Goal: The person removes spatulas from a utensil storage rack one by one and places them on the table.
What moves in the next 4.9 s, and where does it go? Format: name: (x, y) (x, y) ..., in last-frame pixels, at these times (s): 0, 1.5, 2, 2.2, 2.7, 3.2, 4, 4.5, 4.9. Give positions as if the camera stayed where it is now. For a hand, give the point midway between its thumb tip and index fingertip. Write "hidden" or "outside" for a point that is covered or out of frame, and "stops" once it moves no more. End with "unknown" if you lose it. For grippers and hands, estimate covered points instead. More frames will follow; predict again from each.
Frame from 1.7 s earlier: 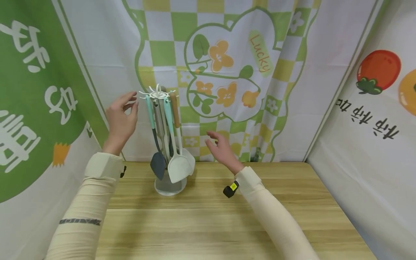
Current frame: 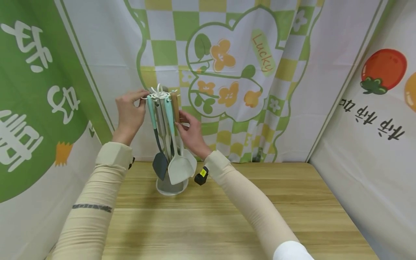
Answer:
white spatula with wooden handle: (182, 145) (187, 144) (190, 147) (193, 151) (197, 153) (201, 154) (205, 160) (208, 163) (208, 166)
right hand: (171, 117) (180, 116) (184, 121) (185, 123) (189, 126) (194, 127) (197, 130) (200, 131) (199, 134)

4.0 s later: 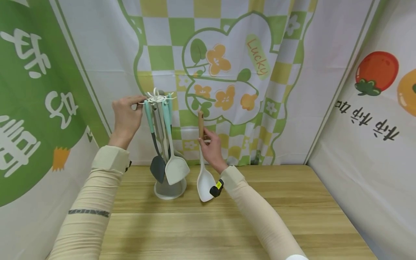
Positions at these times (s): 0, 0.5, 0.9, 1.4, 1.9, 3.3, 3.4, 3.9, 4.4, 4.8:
white spatula with wooden handle: (203, 162) (206, 166) (206, 169) (205, 174) (205, 178) (208, 190) (208, 191) (208, 195) (208, 199) (208, 200)
right hand: (195, 133) (197, 134) (196, 137) (195, 142) (195, 145) (200, 157) (200, 158) (200, 163) (200, 166) (200, 169)

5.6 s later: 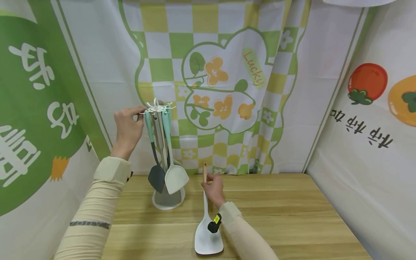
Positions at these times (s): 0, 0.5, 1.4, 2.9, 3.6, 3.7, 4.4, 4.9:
right hand: (198, 179) (198, 183) (200, 186) (202, 189) (202, 182) (201, 182) (189, 171) (187, 157)

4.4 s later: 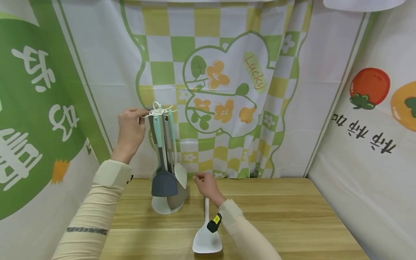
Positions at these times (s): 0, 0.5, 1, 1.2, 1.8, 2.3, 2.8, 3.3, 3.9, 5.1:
white spatula with mint handle: (176, 155) (176, 155) (176, 155) (176, 155) (176, 155) (175, 155) (176, 155) (177, 155) (179, 155) (185, 156)
right hand: (189, 175) (187, 161) (180, 147) (177, 143) (174, 138) (170, 136) (170, 135) (170, 133) (172, 132) (178, 132)

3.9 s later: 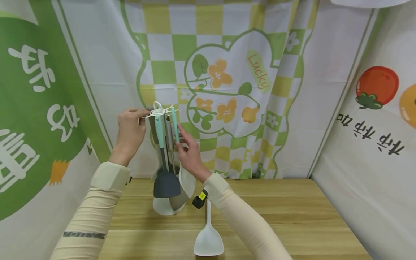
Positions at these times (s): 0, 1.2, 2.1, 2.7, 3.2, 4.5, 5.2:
white spatula with mint handle: (180, 157) (185, 157) (189, 161) (196, 164) (205, 168) (220, 179) (225, 184)
right hand: (173, 133) (180, 132) (184, 136) (192, 136) (200, 139) (215, 150) (220, 155)

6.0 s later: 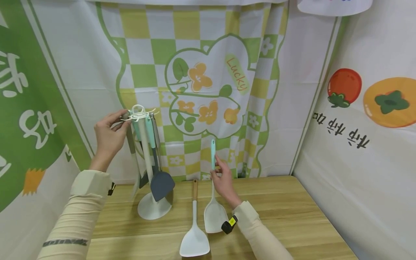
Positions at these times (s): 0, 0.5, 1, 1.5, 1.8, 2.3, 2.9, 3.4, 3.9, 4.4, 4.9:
white spatula with mint handle: (213, 190) (214, 193) (216, 197) (217, 201) (219, 203) (220, 207) (220, 211) stops
right hand: (207, 161) (209, 164) (210, 168) (212, 172) (212, 174) (213, 177) (212, 183) (212, 186) (212, 186) (211, 189) (211, 191)

